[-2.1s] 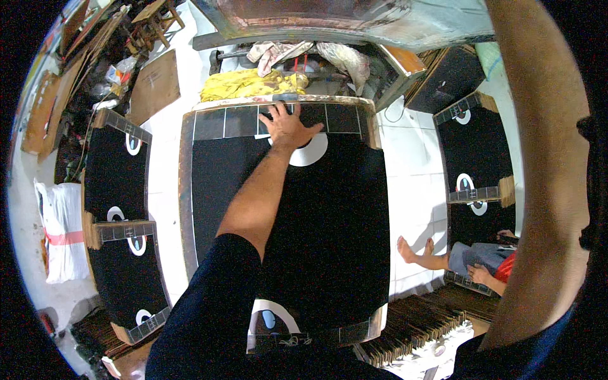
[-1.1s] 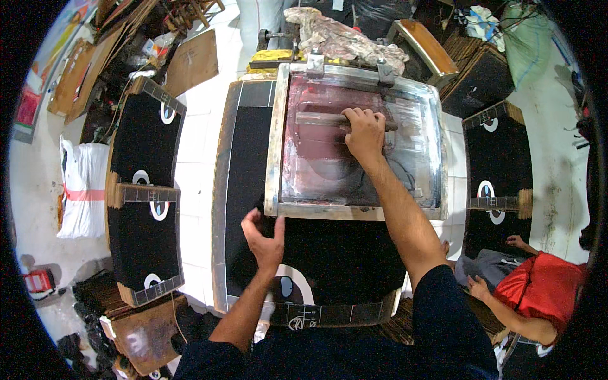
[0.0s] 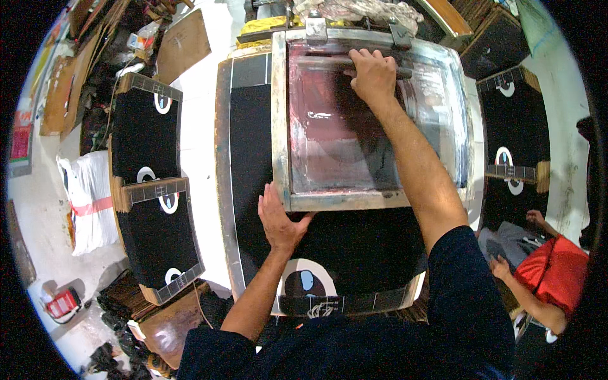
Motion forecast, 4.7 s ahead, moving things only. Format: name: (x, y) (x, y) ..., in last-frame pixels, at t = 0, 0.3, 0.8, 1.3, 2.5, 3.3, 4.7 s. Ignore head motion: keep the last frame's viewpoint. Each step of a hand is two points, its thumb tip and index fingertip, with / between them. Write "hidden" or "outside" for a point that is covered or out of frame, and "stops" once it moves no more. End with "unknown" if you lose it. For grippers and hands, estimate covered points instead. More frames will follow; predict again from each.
hinged screen printing frame: (372, 119) (372, 119) (377, 121) (374, 118) (409, 90) outside outside
wooden squeegee: (356, 66) (352, 121) (360, 101) (356, 66) (418, 3) hidden hidden
board with black eye-print fabric: hidden hidden hidden hidden hidden (262, 261) (260, 239)
left hand: (313, 211)/(272, 185) (315, 209)/(273, 183) (312, 208)/(272, 186) (311, 210)/(272, 190) (267, 150)/(187, 114) (258, 280)/(256, 278) (358, 330)/(365, 324)
right hand: (360, 76)/(355, 60) (363, 131)/(359, 114) (362, 109)/(361, 95) (356, 81)/(354, 60) (461, 51)/(456, 9) unknown

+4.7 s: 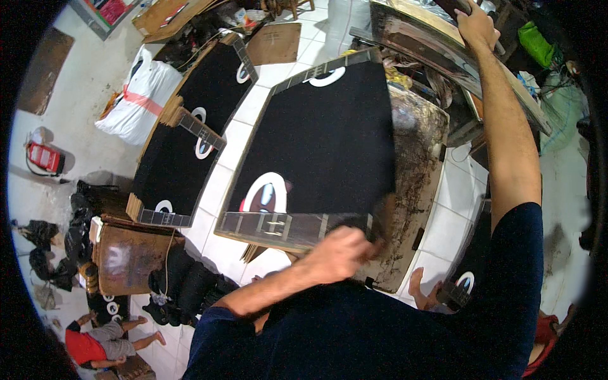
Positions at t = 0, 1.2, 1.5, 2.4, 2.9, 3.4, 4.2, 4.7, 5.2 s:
hinged screen printing frame: (451, 62) (445, 64) (449, 70) (448, 63) (447, 58) (410, 129) (403, 139) (400, 145) (399, 147)
wooden squeegee: (458, 9) hidden hidden hidden hidden (404, 131) (391, 95) (395, 121) (412, 102)
board with black eye-print fabric: (318, 152) (360, 184) (350, 182) (355, 175) (362, 169) (357, 173) stops
left hand: (359, 256)/(370, 243) (249, 202)/(249, 215) (253, 225)/(239, 214) (260, 215)/(243, 200) (278, 195)/(261, 178) (320, 140)/(333, 151) (337, 181)/(322, 146) (333, 182)/(318, 147) (330, 180)/(315, 144)

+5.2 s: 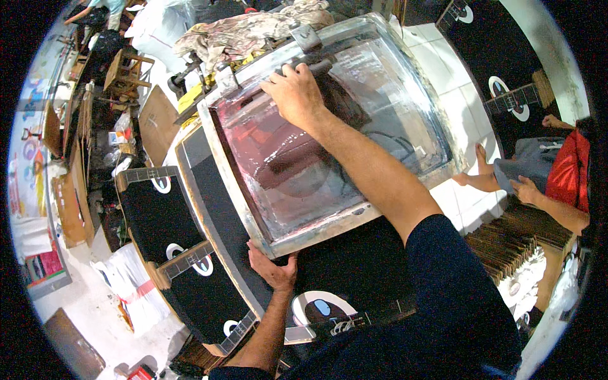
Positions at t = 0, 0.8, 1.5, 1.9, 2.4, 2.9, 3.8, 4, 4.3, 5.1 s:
hinged screen printing frame: (328, 135) (319, 135) (314, 134) (312, 133) (310, 141) (304, 144) (305, 144) (296, 156) (220, 191) (199, 33)
wooden squeegee: (283, 85) (269, 93) (267, 78) (301, 155) (301, 151) (301, 135) (308, 149) (321, 188) (201, 98) hidden
left hand: (297, 249)/(250, 243) (304, 247)/(257, 238) (306, 246)/(258, 238) (306, 245)/(258, 236) (305, 239)/(254, 232) (305, 244)/(254, 243) (304, 240)/(252, 236) (297, 245)/(239, 239) (214, 248)/(154, 233) (310, 307)/(310, 307)
right hand: (271, 91)/(269, 89) (276, 93)/(267, 87) (271, 84)/(260, 67) (314, 158)/(299, 146) (317, 155)/(300, 146) (308, 141)/(295, 125) (328, 157)/(308, 143) (336, 193)/(316, 177) (267, 108)/(239, 83) unknown

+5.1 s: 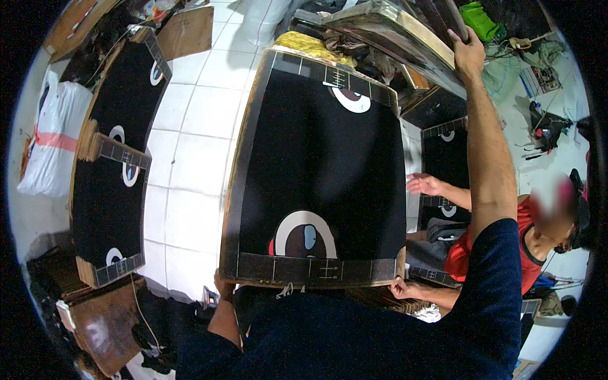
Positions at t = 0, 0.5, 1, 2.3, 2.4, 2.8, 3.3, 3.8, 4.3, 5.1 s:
hinged screen printing frame: (399, 40) (403, 43) (434, 68) (426, 55) (426, 55) (424, 55) (429, 56) (413, 56) (429, 44) (364, 117)
wooden squeegee: (447, 19) (437, 14) (437, 22) (436, 12) (440, 13) hidden hidden hidden (443, 9) (359, 98)
board with black eye-print fabric: hidden (220, 238) (222, 164) (272, 162) (274, 164) (337, 171) (320, 179) (323, 175) (322, 164) (327, 173)
left hand: (233, 267)/(229, 269) (212, 276)/(211, 271) (186, 195)/(181, 206) (175, 250)/(178, 259) (176, 254)/(185, 265) (224, 231)/(228, 242) (235, 257)/(210, 248) (233, 250)/(207, 243) (238, 241)/(208, 231) (305, 169)/(280, 147)
right hand: (449, 29)/(458, 24) (439, 27)/(446, 21) (434, 26)/(443, 21) (437, 18)/(445, 11) (440, 18)/(448, 10) (449, 25)/(456, 21) (452, 15)/(458, 12) (453, 3)/outside (446, 18)/(452, 9) (362, 108)/(361, 94)

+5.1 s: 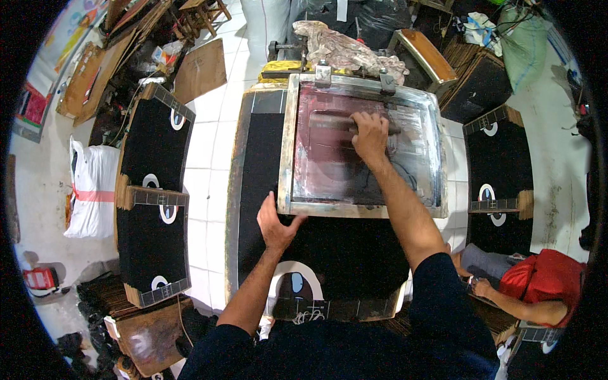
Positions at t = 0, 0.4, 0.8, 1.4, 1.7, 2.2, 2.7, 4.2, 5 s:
hinged screen printing frame: (363, 144) (360, 146) (362, 145) (363, 148) (364, 148) (359, 143) (362, 145) (433, 89) (370, 50)
wooden squeegee: (353, 122) (350, 108) (354, 113) (350, 154) (353, 151) (357, 138) (355, 101) (412, 17) outside
left hand: (301, 214)/(271, 195) (302, 225)/(276, 196) (306, 224)/(277, 197) (306, 220)/(276, 192) (310, 216)/(280, 186) (311, 217)/(283, 191) (309, 218)/(280, 191) (240, 261)/(239, 267) (244, 301)/(243, 300)
right hand: (360, 132)/(354, 117) (353, 117)/(351, 102) (356, 121)/(353, 108) (356, 165)/(353, 151) (358, 159)/(355, 147) (360, 148)/(358, 132) (353, 109)/(355, 93) (413, 29)/(418, 10) outside

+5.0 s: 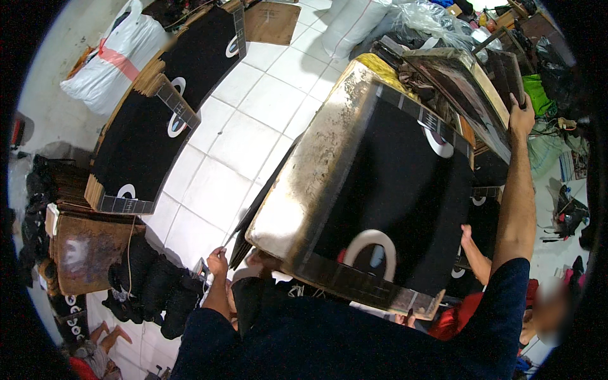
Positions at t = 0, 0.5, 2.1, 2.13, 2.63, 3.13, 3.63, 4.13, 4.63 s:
hinged screen printing frame: (461, 95) (468, 97) (477, 98) (482, 98) (487, 109) (485, 107) (489, 100) (453, 147) (416, 152)
wooden squeegee: (508, 84) (505, 81) hidden hidden hidden hidden hidden (452, 158) (423, 122)
board with black eye-print fabric: (257, 209) (278, 146) (361, 173) (367, 175) (357, 190) (358, 190) (360, 183) (384, 186) (384, 186)
left hand: (225, 249)/(223, 248) (252, 141)/(245, 145) (229, 197)/(233, 211) (235, 197)/(239, 211) (259, 222)/(237, 210) (264, 219)/(241, 209) (267, 212)/(242, 198) (373, 115)/(381, 126) (353, 185)/(345, 148)
right hand: (511, 92)/(521, 90) (508, 93)/(516, 89) (515, 84)/(521, 81) (515, 83)/(521, 80) (512, 84)/(519, 81) (513, 78)/(520, 77) (516, 83)/(521, 81) (452, 160)/(456, 151) (421, 130)/(425, 120)

